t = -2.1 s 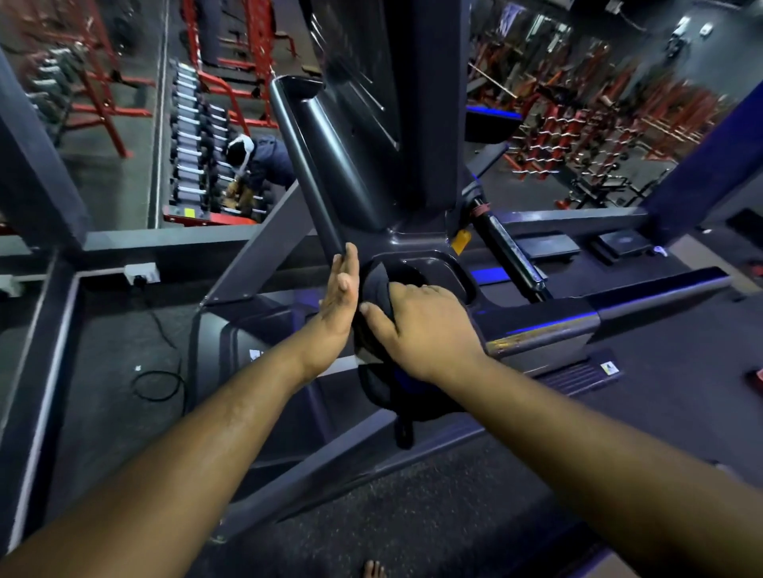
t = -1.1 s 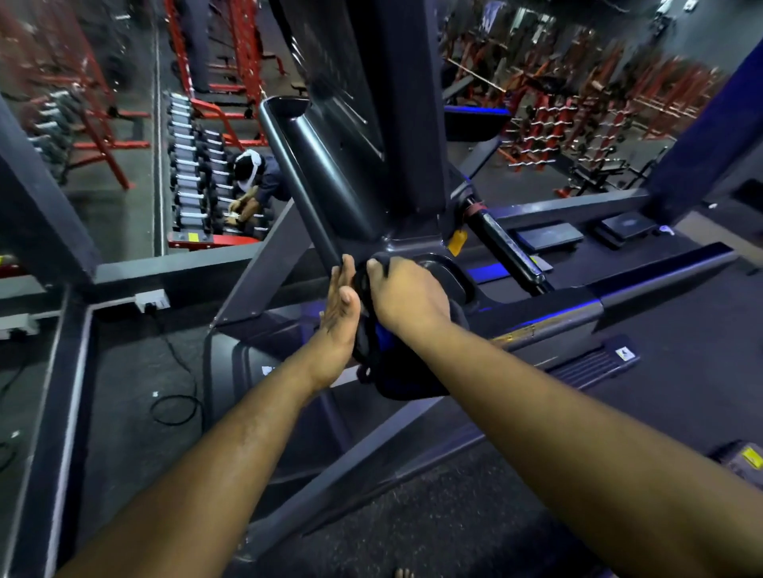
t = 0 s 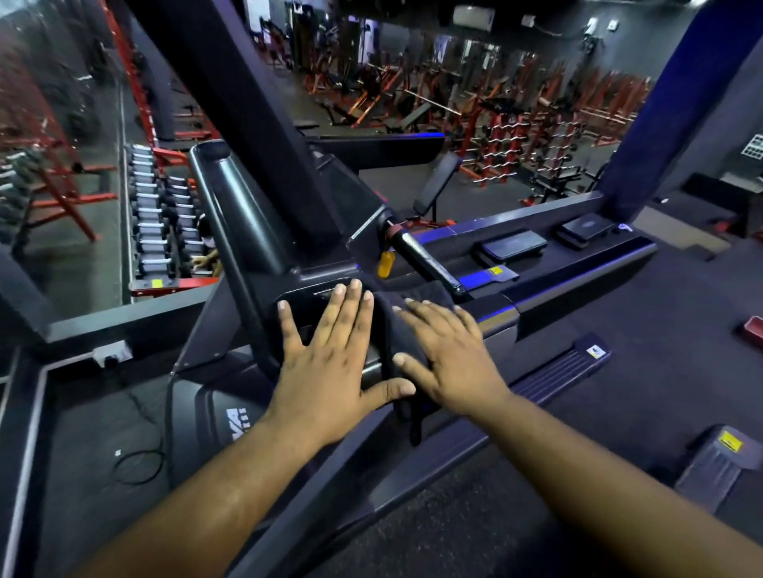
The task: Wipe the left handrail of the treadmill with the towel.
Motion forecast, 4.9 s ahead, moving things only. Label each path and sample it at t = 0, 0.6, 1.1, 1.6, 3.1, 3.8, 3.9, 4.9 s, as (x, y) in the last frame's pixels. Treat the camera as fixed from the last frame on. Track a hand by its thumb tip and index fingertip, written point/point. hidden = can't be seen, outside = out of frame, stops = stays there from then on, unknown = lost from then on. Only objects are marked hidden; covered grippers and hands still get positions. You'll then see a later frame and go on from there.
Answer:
blue and dark grey towel: (415, 334) (476, 320) (428, 267) (426, 264) (422, 342) (461, 332) (428, 340) (581, 271)
left hand: (410, 380)/(363, 295) (489, 343)/(438, 271) (500, 341)/(424, 263) (499, 335)/(425, 260) (431, 401)/(356, 301) (446, 390)/(381, 304) (441, 393)/(375, 304) (596, 249)/(576, 259)
right hand: (400, 355)/(403, 313) (452, 285)/(456, 267) (412, 251)/(418, 237) (412, 244)/(412, 226) (382, 367)/(371, 327) (430, 343)/(432, 309) (397, 362)/(397, 324) (570, 270)/(576, 224)

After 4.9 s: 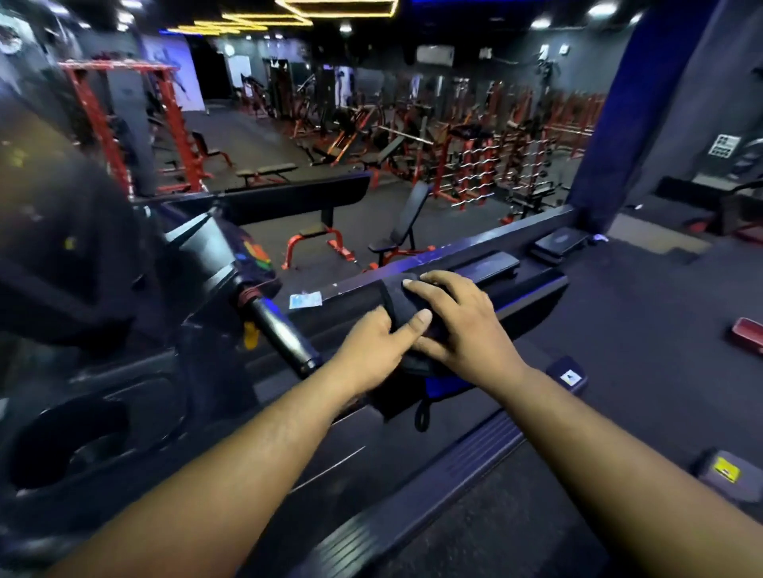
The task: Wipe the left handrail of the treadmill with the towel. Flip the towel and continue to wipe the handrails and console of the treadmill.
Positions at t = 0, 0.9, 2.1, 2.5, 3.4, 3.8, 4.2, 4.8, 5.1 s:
blue and dark grey towel: (427, 334) (636, 211) (581, 215) (530, 200) (472, 155) (511, 131) (518, 144) (505, 136) (505, 136)
left hand: (435, 308)/(428, 317) (632, 172)/(639, 171) (571, 192)/(571, 191) (532, 191)/(512, 176) (472, 165)/(465, 161) (503, 114)/(494, 112) (492, 134)/(488, 129) (519, 137)/(516, 128) (545, 75)/(538, 98)
right hand: (412, 335)/(418, 278) (666, 204)/(676, 190) (592, 216)/(590, 200) (551, 195)/(547, 193) (464, 138)/(465, 141) (475, 110)/(489, 108) (494, 113)/(499, 100) (482, 104)/(472, 102) (486, 134)/(483, 140)

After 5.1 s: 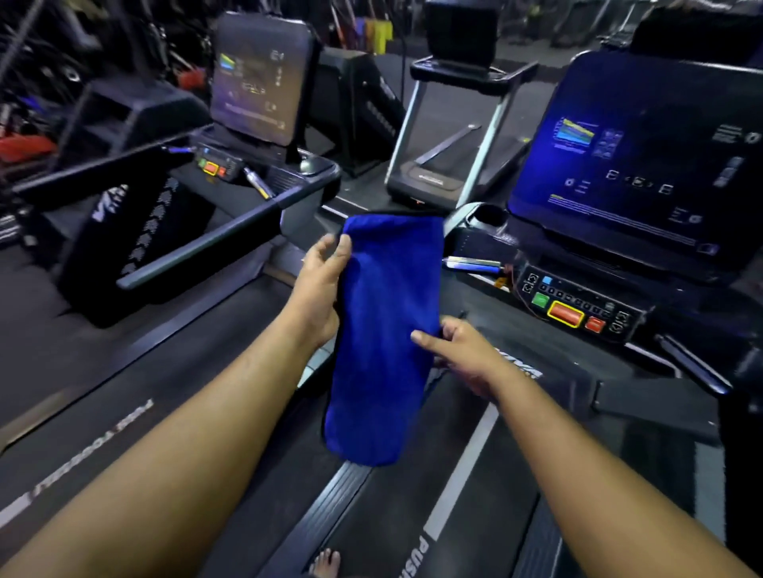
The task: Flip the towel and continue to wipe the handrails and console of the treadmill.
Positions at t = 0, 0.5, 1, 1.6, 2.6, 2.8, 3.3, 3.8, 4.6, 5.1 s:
blue and dark grey towel: (384, 334) (373, 413) (333, 362) (349, 352) (348, 356) (346, 358) (362, 327) (386, 306) (405, 289) (410, 280)
left hand: (357, 244)/(360, 245) (345, 407)/(341, 377) (317, 360)/(313, 357) (321, 338)/(327, 322) (331, 339)/(333, 324) (334, 341)/(336, 324) (337, 335)/(337, 323) (363, 306)/(358, 292) (390, 300)/(379, 284) (388, 299)/(371, 273)
right hand: (409, 329)/(409, 320) (388, 403)/(393, 369) (320, 349)/(356, 350) (320, 353)/(349, 340) (352, 341)/(367, 338) (342, 345)/(353, 347) (345, 328)/(373, 324) (358, 306)/(387, 295) (401, 283)/(412, 286) (383, 273)/(391, 260)

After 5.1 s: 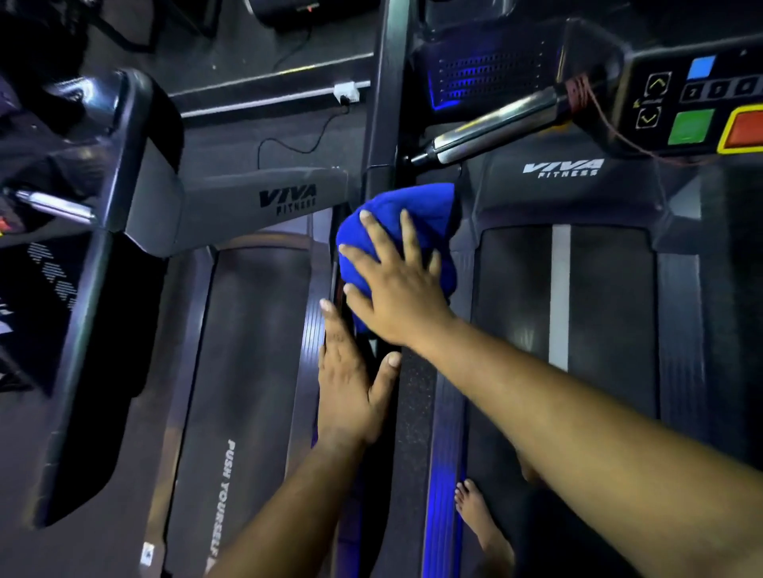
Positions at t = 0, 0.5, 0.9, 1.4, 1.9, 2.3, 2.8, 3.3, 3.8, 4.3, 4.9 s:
blue and dark grey towel: (399, 244) (387, 298) (374, 454) (383, 577) outside outside outside outside outside outside outside
left hand: (394, 353)/(328, 305) (341, 404)/(301, 361) outside/(316, 487) outside/(364, 572) outside outside outside outside outside outside outside
right hand: (347, 272)/(343, 229) (348, 328)/(341, 294) (336, 495)/(328, 444) outside/(383, 555) outside outside outside outside outside outside outside

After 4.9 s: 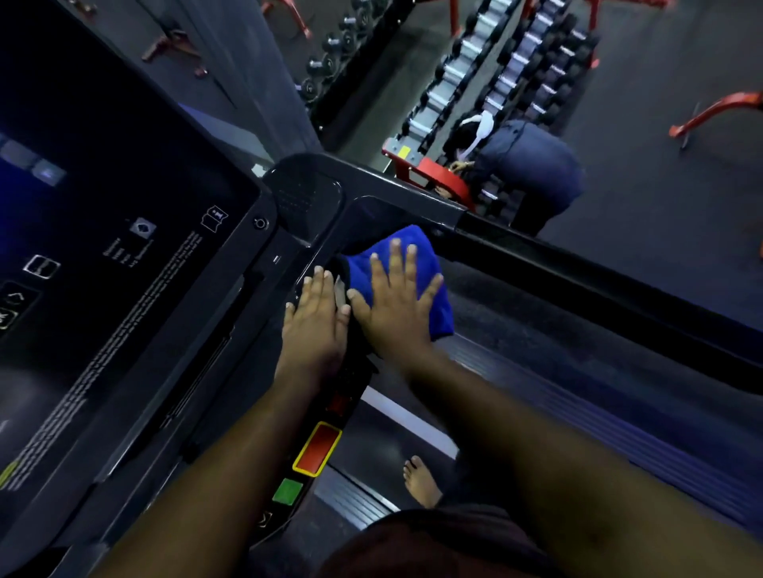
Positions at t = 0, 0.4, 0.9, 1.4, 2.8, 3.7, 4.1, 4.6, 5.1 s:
blue and dark grey towel: (399, 280) (380, 276) (467, 227) (435, 208) (503, 244) (533, 254) (586, 280) (681, 341) (671, 330)
left hand: (342, 305)/(323, 273) (353, 307)/(323, 271) (433, 279)/(401, 230) (437, 277)/(404, 217) (434, 297)/(417, 245) (469, 294)/(456, 240) (496, 301)/(480, 245) (610, 352)/(572, 294) (600, 351)/(587, 290)
right hand: (352, 291)/(374, 257) (344, 263)/(378, 274) (445, 243)/(444, 193) (420, 228)/(409, 184) (501, 278)/(462, 260) (511, 291)/(473, 259) (570, 312)/(528, 289) (673, 354)/(627, 324) (649, 342)/(631, 290)

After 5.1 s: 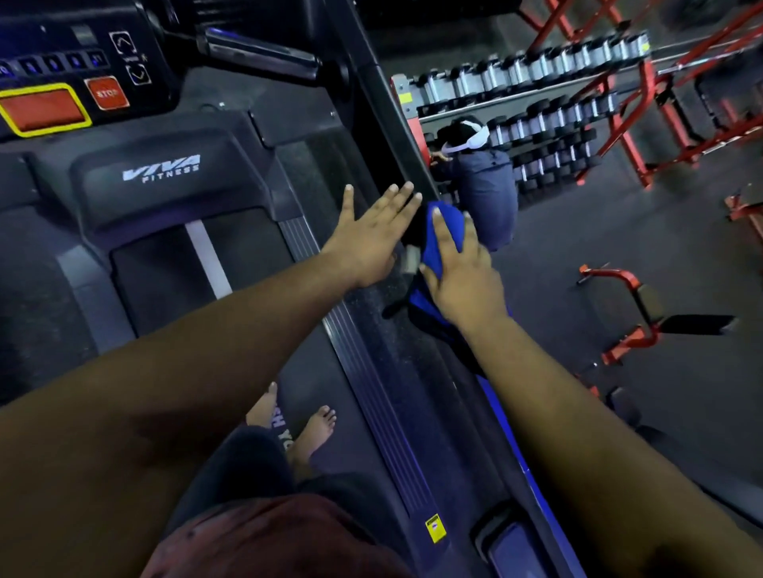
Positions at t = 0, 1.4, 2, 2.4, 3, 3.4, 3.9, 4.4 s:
blue and dark grey towel: (441, 265) (492, 342) (454, 241) (424, 178) (427, 208) (505, 314) (512, 302) (506, 303)
left hand: (385, 252)/(411, 190) (509, 323)/(457, 280) (462, 256)/(417, 230) (455, 221)/(410, 197) (477, 287)/(421, 274) (519, 348)/(457, 330) (506, 324)/(455, 304) (509, 337)/(452, 326)
right hand: (422, 268)/(438, 211) (482, 366)/(497, 317) (440, 262)/(449, 215) (408, 205)/(412, 153) (424, 221)/(411, 185) (499, 346)/(495, 299) (510, 339)/(502, 293) (513, 344)/(484, 310)

